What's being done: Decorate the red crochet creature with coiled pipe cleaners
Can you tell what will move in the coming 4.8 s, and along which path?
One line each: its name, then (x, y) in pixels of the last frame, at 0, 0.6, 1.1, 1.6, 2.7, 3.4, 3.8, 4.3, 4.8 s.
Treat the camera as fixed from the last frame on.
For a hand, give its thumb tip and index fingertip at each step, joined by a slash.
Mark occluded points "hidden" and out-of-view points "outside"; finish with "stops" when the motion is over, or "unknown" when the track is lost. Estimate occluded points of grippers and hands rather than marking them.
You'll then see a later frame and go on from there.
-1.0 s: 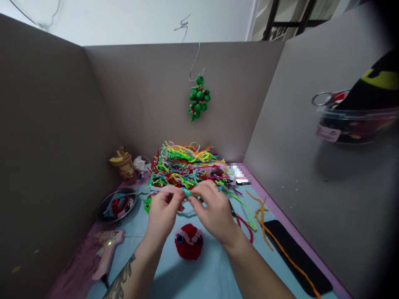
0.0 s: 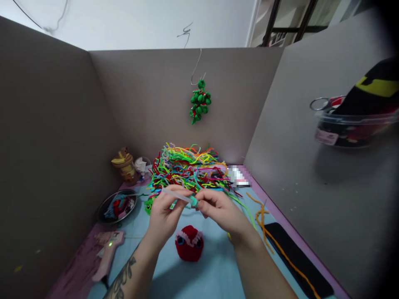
mint green pipe cleaner: (194, 201) (191, 205) (192, 198) (191, 192) (192, 201) (189, 196) (186, 194) (189, 197) (192, 189)
translucent glue stick: (185, 199) (183, 202) (184, 197) (183, 192) (183, 197) (181, 195) (178, 191) (181, 193) (183, 187)
left hand: (187, 199)/(193, 195) (185, 200)/(191, 200) (186, 197)/(190, 200) (191, 196)/(191, 193) (188, 197)/(183, 197) (186, 194)/(180, 194) (183, 191)/(178, 189) (186, 197)/(183, 187) (189, 195)/(188, 191)
right hand: (194, 203)/(198, 210) (193, 205)/(193, 210) (194, 198)/(192, 204) (197, 193)/(192, 194) (194, 199)/(191, 207) (192, 198)/(188, 200) (189, 198)/(185, 190) (192, 199)/(194, 206) (198, 191)/(197, 194)

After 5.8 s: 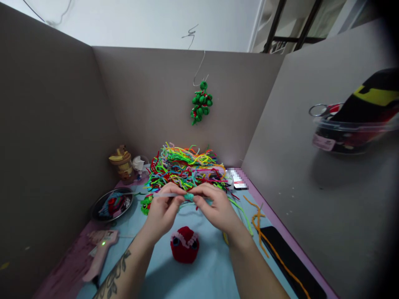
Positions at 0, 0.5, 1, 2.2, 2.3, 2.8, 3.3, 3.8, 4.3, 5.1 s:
translucent glue stick: (180, 196) (183, 203) (185, 189) (180, 189) (179, 190) (177, 191) (178, 192) (186, 185) (184, 184) (179, 192)
left hand: (184, 195)/(185, 196) (185, 205)/(189, 203) (182, 195)/(187, 195) (183, 193)/(185, 196) (183, 193)/(185, 198) (182, 189)/(183, 198) (181, 190)/(184, 194) (182, 194)/(185, 191) (185, 197)/(186, 196) (181, 190)/(180, 200)
right hand: (194, 196)/(189, 195) (193, 204)/(191, 212) (199, 191)/(201, 205) (195, 192)/(192, 193) (195, 193)/(191, 193) (195, 194)/(191, 197) (188, 201)/(184, 194) (198, 191)/(200, 206) (198, 192)/(197, 197) (199, 193)/(194, 193)

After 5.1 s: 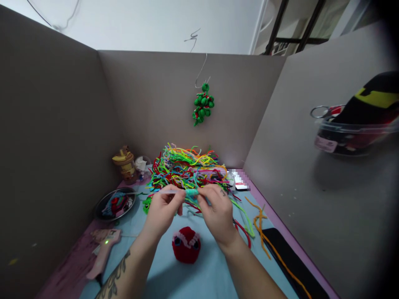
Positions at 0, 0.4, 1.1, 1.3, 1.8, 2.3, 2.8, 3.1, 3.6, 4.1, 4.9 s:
mint green pipe cleaner: (191, 193) (192, 193) (194, 203) (194, 205) (194, 197) (192, 197) (192, 208) (193, 202) (193, 197) (186, 193) (188, 198)
translucent glue stick: (181, 192) (181, 192) (185, 199) (185, 201) (186, 193) (184, 193) (185, 203) (185, 198) (184, 193) (178, 190) (182, 193)
left hand: (184, 190)/(182, 200) (184, 190)/(185, 197) (187, 201)/(191, 201) (187, 204)/(192, 204) (189, 195)/(190, 196) (190, 197)/(192, 194) (189, 204)/(192, 207) (190, 200)/(192, 199) (190, 193)/(189, 200) (183, 189)/(181, 193) (187, 197)/(189, 192)
right hand: (201, 193)/(196, 193) (202, 193)/(198, 196) (198, 202)/(190, 196) (198, 206)/(193, 211) (196, 200)/(195, 203) (194, 199)/(193, 202) (189, 214)/(192, 220) (189, 205)/(196, 216) (193, 198)/(193, 203) (261, 184)/(229, 158) (191, 198)/(189, 210)

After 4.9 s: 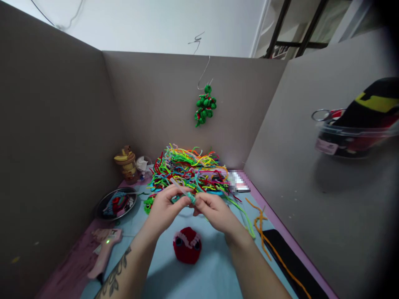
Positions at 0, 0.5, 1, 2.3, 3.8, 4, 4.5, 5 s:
mint green pipe cleaner: (191, 198) (197, 187) (198, 188) (193, 199) (193, 189) (194, 190) (191, 194) (192, 197)
translucent glue stick: (185, 193) (192, 179) (192, 182) (185, 196) (183, 187) (184, 187) (181, 190) (182, 191)
left hand: (190, 197)/(191, 192) (190, 196)/(193, 187) (194, 198)/(196, 187) (188, 196)/(193, 198) (186, 191)/(187, 194) (188, 192)/(187, 194) (184, 188)/(183, 199) (183, 191)/(187, 192)
right hand: (194, 198)/(192, 210) (202, 188)/(202, 195) (202, 191)/(202, 192) (196, 200)/(192, 206) (200, 191)/(198, 194) (200, 193)/(197, 193) (201, 196)/(197, 201) (189, 203)/(192, 194)

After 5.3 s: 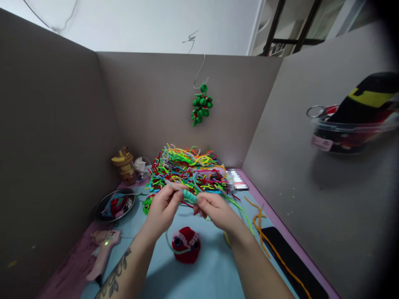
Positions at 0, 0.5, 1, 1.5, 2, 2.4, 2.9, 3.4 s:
left hand: (181, 192)/(186, 189) (185, 195)/(188, 193) (184, 194)/(186, 191) (182, 194)/(187, 194) (180, 190)/(184, 194) (181, 188)/(182, 192) (183, 189)/(186, 199) (186, 196)/(193, 198)
right hand: (196, 195)/(195, 212) (199, 193)/(200, 209) (197, 195)/(199, 209) (195, 197)/(199, 211) (196, 191)/(195, 200) (194, 195)/(193, 199) (200, 195)/(197, 201) (201, 196)/(200, 204)

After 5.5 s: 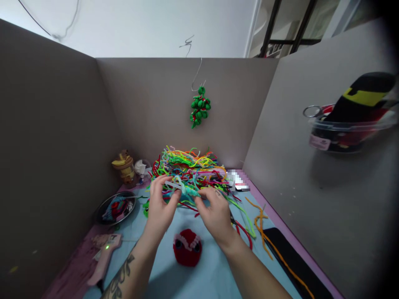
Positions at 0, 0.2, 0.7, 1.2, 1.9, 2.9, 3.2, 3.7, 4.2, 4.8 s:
mint green pipe cleaner: (189, 192) (189, 192) (187, 195) (186, 200) (190, 203) (192, 196) (194, 196) (193, 198) (192, 203) (193, 195)
translucent glue stick: (178, 187) (178, 187) (178, 191) (176, 195) (183, 194) (184, 194) (186, 194) (185, 196) (184, 196) (185, 189)
right hand: (198, 195)/(196, 196) (198, 196)/(196, 196) (195, 199)/(193, 202) (192, 202)/(189, 205) (191, 203)/(187, 203) (199, 197)/(194, 193) (201, 196)/(194, 193) (199, 198)/(192, 195) (187, 207)/(184, 204) (196, 194)/(194, 206)

